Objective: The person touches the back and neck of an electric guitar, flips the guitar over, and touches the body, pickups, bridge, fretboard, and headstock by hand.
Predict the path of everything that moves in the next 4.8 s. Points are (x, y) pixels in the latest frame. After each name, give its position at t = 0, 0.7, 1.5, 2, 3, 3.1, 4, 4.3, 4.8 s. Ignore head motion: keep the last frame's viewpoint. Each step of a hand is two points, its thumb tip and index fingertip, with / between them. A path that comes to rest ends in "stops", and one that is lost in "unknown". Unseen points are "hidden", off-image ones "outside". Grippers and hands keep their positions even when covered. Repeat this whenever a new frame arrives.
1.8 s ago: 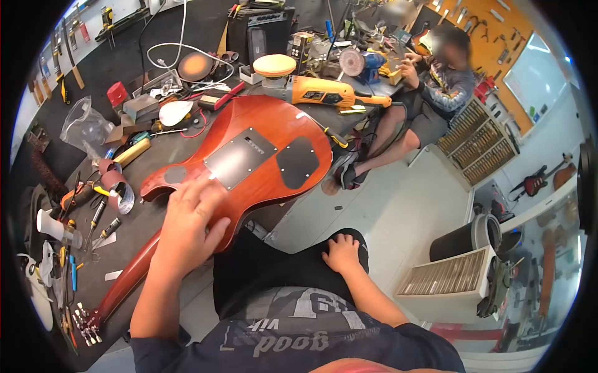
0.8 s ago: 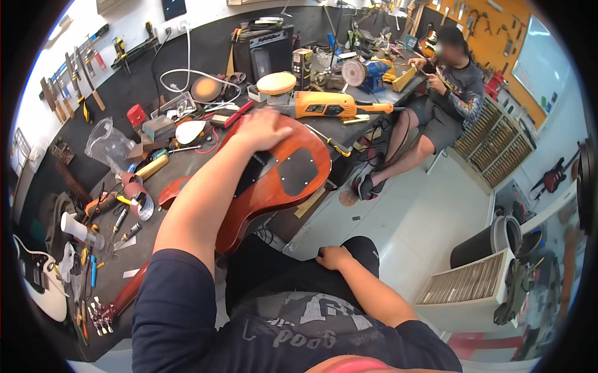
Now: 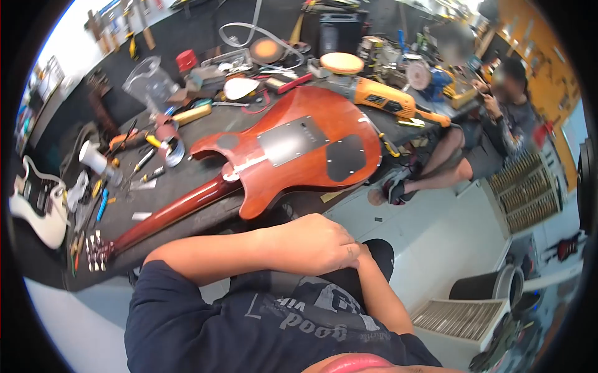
left hand: (343, 262)/(343, 251) (212, 151)/(188, 145) (203, 168)/(213, 162) (215, 173)/(228, 164) (215, 145)/(218, 156) (216, 142)/(219, 151) (207, 146)/(216, 147) (200, 143)/(209, 144) (197, 151)/(210, 150)

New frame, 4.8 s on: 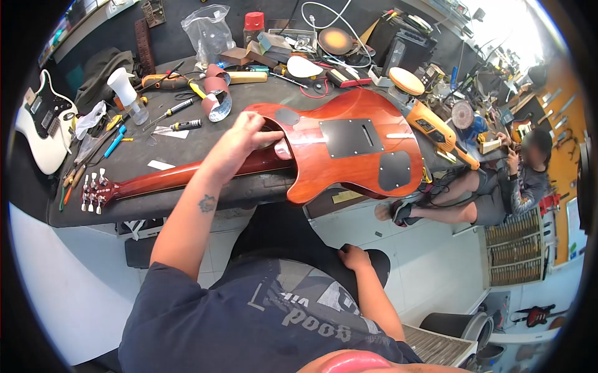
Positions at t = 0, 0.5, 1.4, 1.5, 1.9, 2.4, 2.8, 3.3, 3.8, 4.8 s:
left hand: (260, 115)/(270, 119) (257, 114)/(265, 117) (275, 134)/(280, 123) (273, 138)/(282, 127) (264, 149)/(273, 131) (264, 86)/(264, 82) (273, 143)/(277, 129) (275, 191)/(282, 175) (273, 190)/(282, 180) (240, 193)/(225, 153)

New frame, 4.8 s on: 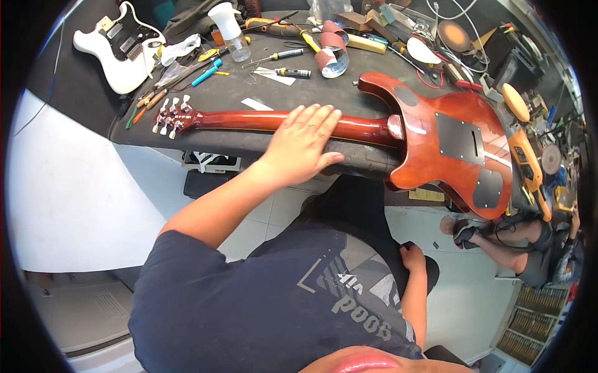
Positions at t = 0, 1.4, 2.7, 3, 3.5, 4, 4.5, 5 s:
small white paper strip: (256, 104) (256, 104) (256, 104) (256, 104) (256, 104) (256, 104) (262, 106) (265, 92)
left hand: (338, 158)/(335, 111) (351, 158)/(325, 111) (279, 142)/(277, 119) (284, 141)/(283, 118) (318, 147)/(299, 109) (252, 129)/(229, 106) (249, 104)/(254, 95) (247, 108)/(246, 98)

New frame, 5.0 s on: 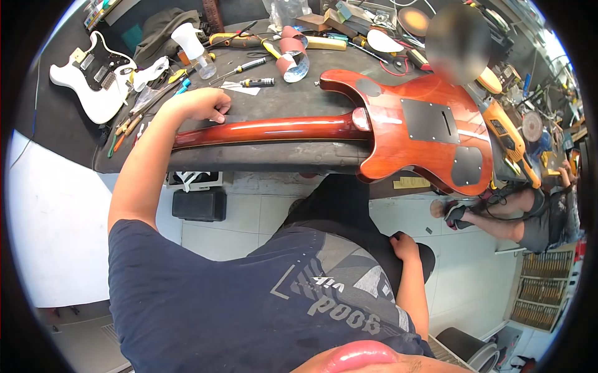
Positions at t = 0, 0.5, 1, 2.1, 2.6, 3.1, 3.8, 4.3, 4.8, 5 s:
amber and red-brown electric guitar: (420, 125) (420, 125) (420, 125) (426, 123) (426, 114) (415, 132) (391, 123) (403, 162) (398, 133) (402, 125)
small white paper strip: (231, 103) (230, 88) (230, 74) stops
left hand: (218, 123)/(216, 114) (214, 69)/(206, 70) (321, 188)/(324, 178) (308, 154)/(325, 149) (324, 97)/(344, 98) (292, 110)/(320, 102) (193, 90)/(223, 72) (262, 159)/(289, 123) (302, 139)/(311, 108) (314, 131)/(317, 107)
right hand: (391, 239)/(395, 238) (389, 236)/(392, 234) (391, 232)/(392, 233) (502, 158)/(491, 156) (510, 147)/(501, 148) (492, 207)/(489, 195) (510, 178)/(489, 147) (509, 178)/(492, 165) (476, 137)/(468, 132) (480, 128)/(469, 122)

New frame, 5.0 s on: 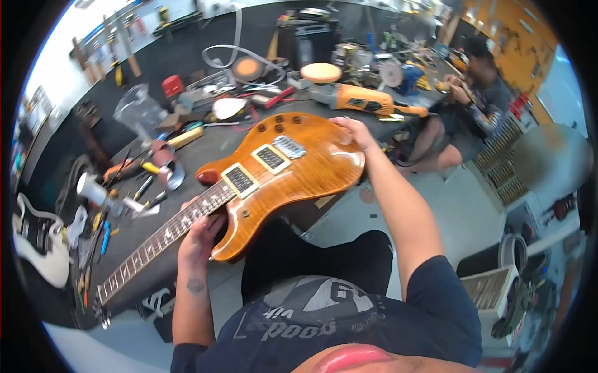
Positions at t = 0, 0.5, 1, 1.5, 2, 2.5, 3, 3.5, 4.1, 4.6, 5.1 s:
left hand: (204, 220)/(199, 199) (196, 214)/(197, 197) (190, 210)/(202, 199) (191, 212)/(203, 200) (192, 211)/(206, 198) (193, 211)/(206, 198) (194, 216)/(204, 200) stops
right hand: (337, 118)/(326, 121) (344, 116)/(336, 116) (354, 141)/(351, 131) (348, 160)/(347, 144) (347, 159)/(341, 149) stops

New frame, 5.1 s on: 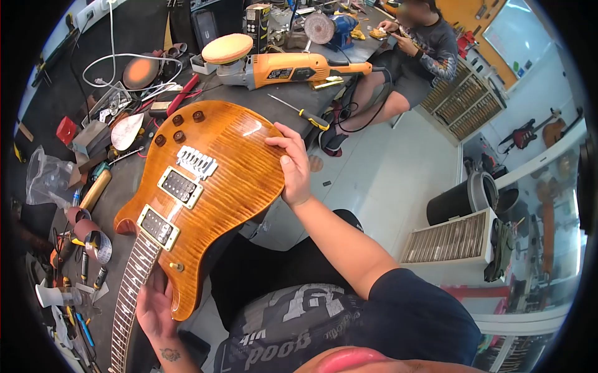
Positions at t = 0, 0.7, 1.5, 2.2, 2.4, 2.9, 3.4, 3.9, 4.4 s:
amber and red-brown electric guitar: (186, 190) (187, 190) (186, 192) (196, 194) (199, 193) (189, 197) (195, 190) (194, 192) (191, 194)
left hand: (140, 288)/(145, 263) (139, 287)/(143, 262) (141, 285)/(147, 261) (201, 305)/(171, 280) (205, 305)/(176, 280) (218, 312)/(183, 287) (166, 266)/(144, 235) (172, 260)/(146, 227) (177, 252)/(151, 220)

